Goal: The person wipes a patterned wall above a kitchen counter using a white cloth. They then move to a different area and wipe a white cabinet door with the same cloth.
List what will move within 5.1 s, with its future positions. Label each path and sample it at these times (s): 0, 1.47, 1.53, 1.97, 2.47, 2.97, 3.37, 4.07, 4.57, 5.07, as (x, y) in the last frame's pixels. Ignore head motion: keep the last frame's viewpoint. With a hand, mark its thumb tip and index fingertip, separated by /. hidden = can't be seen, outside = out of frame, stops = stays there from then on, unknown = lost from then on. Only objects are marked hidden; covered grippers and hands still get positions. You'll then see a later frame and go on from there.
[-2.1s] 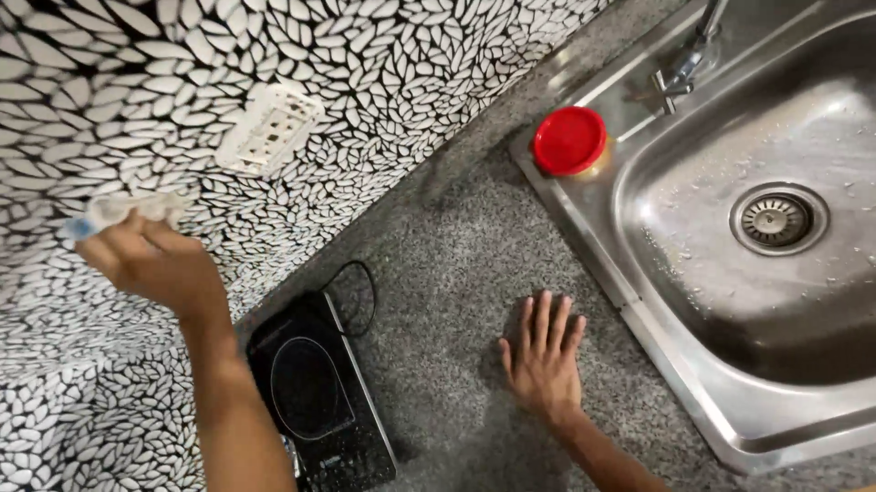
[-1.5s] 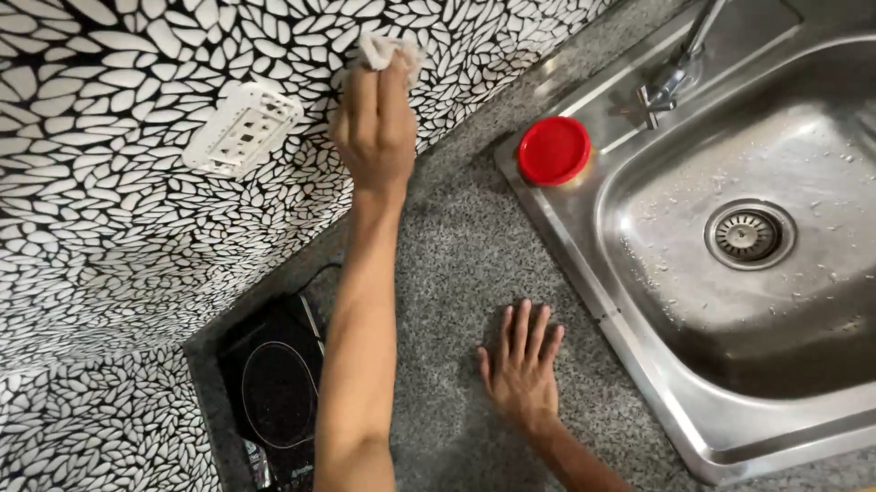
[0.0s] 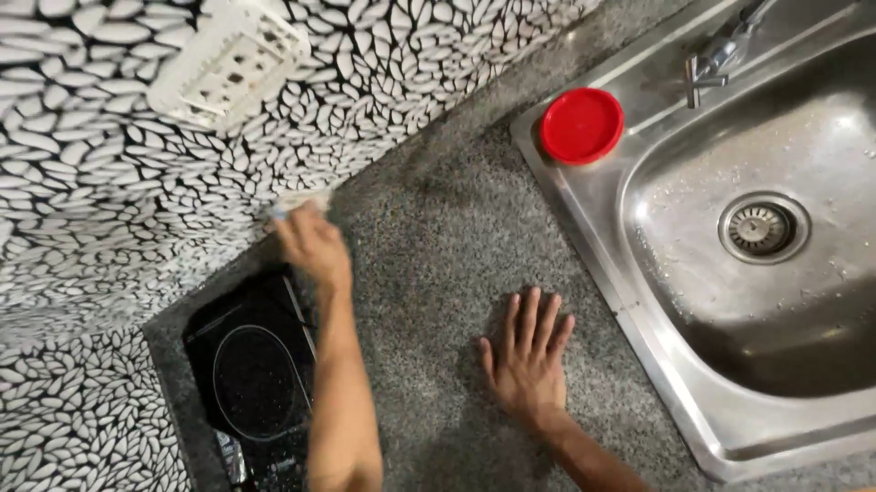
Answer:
white cloth: (301, 205) hidden hidden outside outside hidden hidden hidden hidden outside
right hand: (480, 347)/(517, 298) (491, 341)/(506, 294) (492, 342)/(508, 296) (503, 363)/(531, 319) (507, 365)/(535, 320) (504, 346)/(515, 294) (504, 351)/(525, 307) (506, 361)/(532, 315) (506, 357)/(526, 308) (497, 350)/(513, 293)

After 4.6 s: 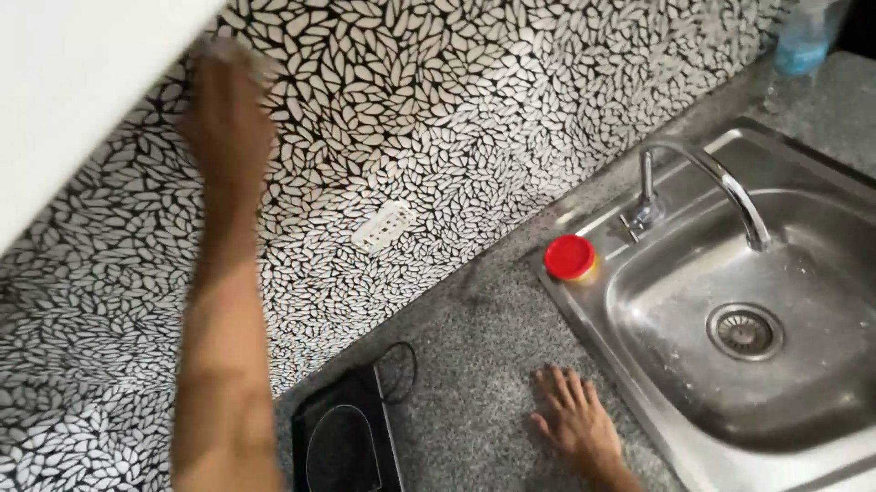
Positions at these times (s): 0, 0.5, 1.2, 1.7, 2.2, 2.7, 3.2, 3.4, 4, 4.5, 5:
white cloth: (235, 57) (360, 184) (348, 163) (368, 160) (370, 155) (356, 161) (355, 174) (321, 165) (191, 129) (273, 231) (281, 243)
left hand: (252, 89)/(271, 73) (357, 184)/(359, 178) (364, 171)/(360, 165) (369, 177)/(368, 169) (369, 175)/(373, 165) (373, 174)/(366, 168) (349, 178)/(355, 169) (227, 116)/(235, 113) (213, 144)/(218, 135) (266, 225)/(287, 243) (274, 239)/(282, 231)

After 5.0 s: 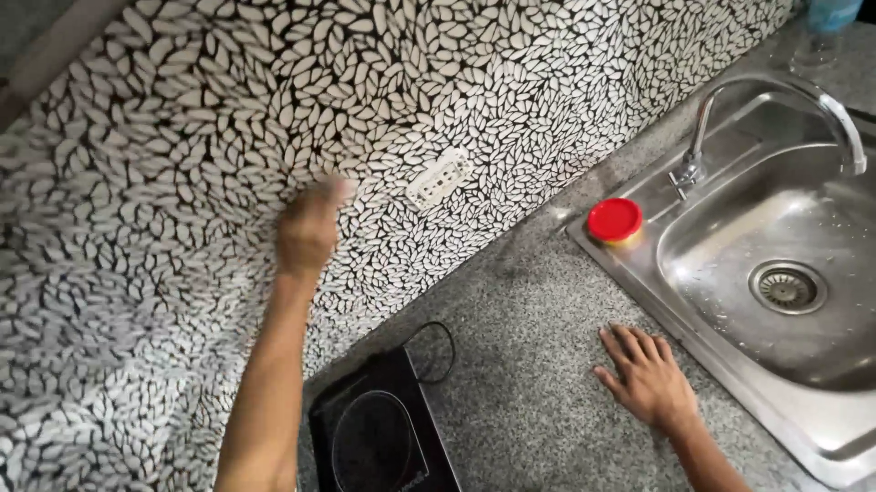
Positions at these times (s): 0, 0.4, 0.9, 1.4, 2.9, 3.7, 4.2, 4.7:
white cloth: (334, 190) (140, 114) (274, 208) (146, 137) (524, 333) outside outside outside
left hand: (326, 185)/(335, 177) (151, 120)/(143, 108) (270, 207)/(277, 202) (156, 148)/(185, 154) (520, 334)/(519, 329) outside outside outside
right hand: (594, 375)/(601, 330) (595, 375)/(602, 330) (595, 372)/(602, 328) (596, 371)/(603, 328) (647, 375)/(643, 352) outside outside outside

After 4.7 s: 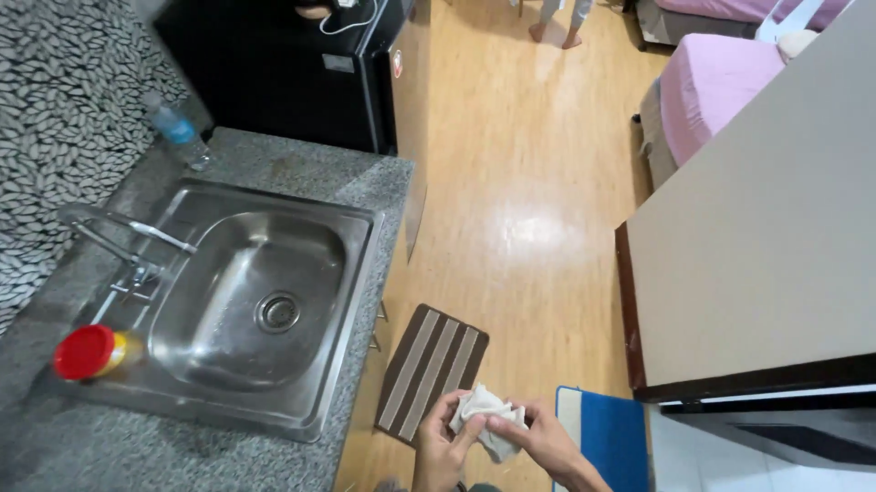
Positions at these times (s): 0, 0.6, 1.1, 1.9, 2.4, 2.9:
white cloth: (487, 420) (488, 393) (488, 462) outside outside outside
left hand: (481, 419)/(473, 398) (473, 394)/(459, 367) (474, 476)/(471, 457) outside (358, 465)/(404, 439) outside/(380, 470)
right hand: (487, 420)/(491, 427) (502, 406)/(502, 364) (498, 473)/(495, 420) outside/(445, 478) outside (368, 490)/(352, 455)

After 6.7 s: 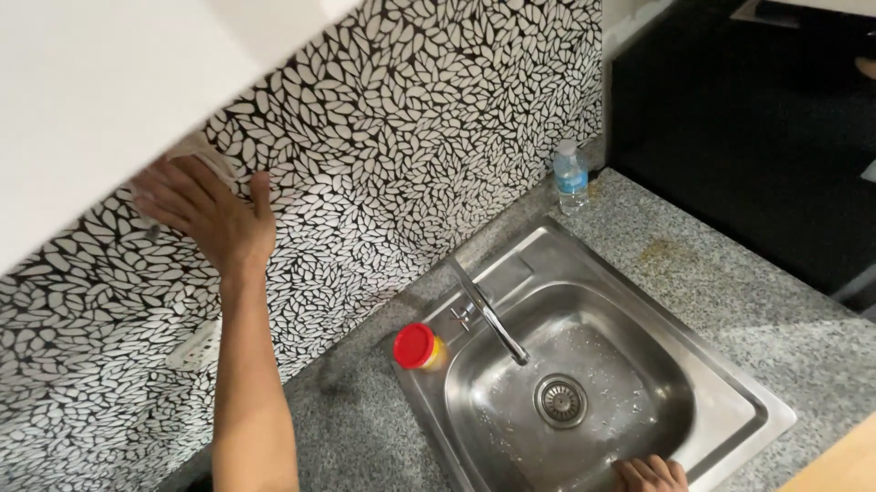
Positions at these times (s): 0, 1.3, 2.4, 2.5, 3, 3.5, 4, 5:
white cloth: (196, 157) (387, 280) (255, 41) (272, 60) (369, 173) (407, 228) (327, 66) (451, 240)
left hand: (265, 168)/(175, 154) (412, 301)/(420, 267) (258, 72)/(240, 40) (280, 96)/(255, 66) (377, 183)/(380, 167) (393, 251)/(426, 223) (310, 63)/(327, 87) (438, 264)/(463, 240)
right hand: (625, 465)/(618, 467) (624, 480)/(627, 480) (621, 473)/(626, 476) (624, 472)/(633, 488) (622, 479)/(625, 478) (618, 472)/(627, 485) (622, 481)/outside (619, 469)/(629, 488)

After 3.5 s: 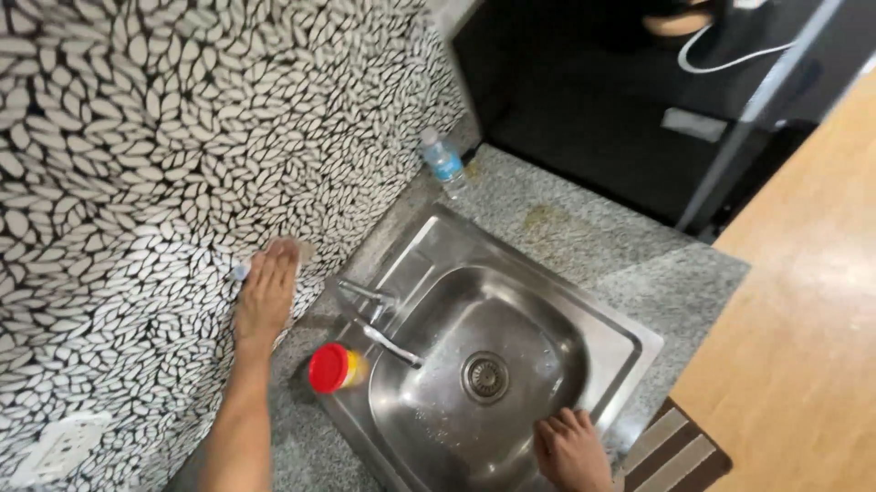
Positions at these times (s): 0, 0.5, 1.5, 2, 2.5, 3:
white cloth: (278, 256) (67, 123) (336, 253) (136, 86) (272, 165) (346, 208)
left hand: (272, 282)/(297, 247) (29, 129)/(86, 143) (331, 281)/(348, 251) (118, 91)/(169, 103) (134, 70)/(137, 106) (348, 233)/(358, 205)

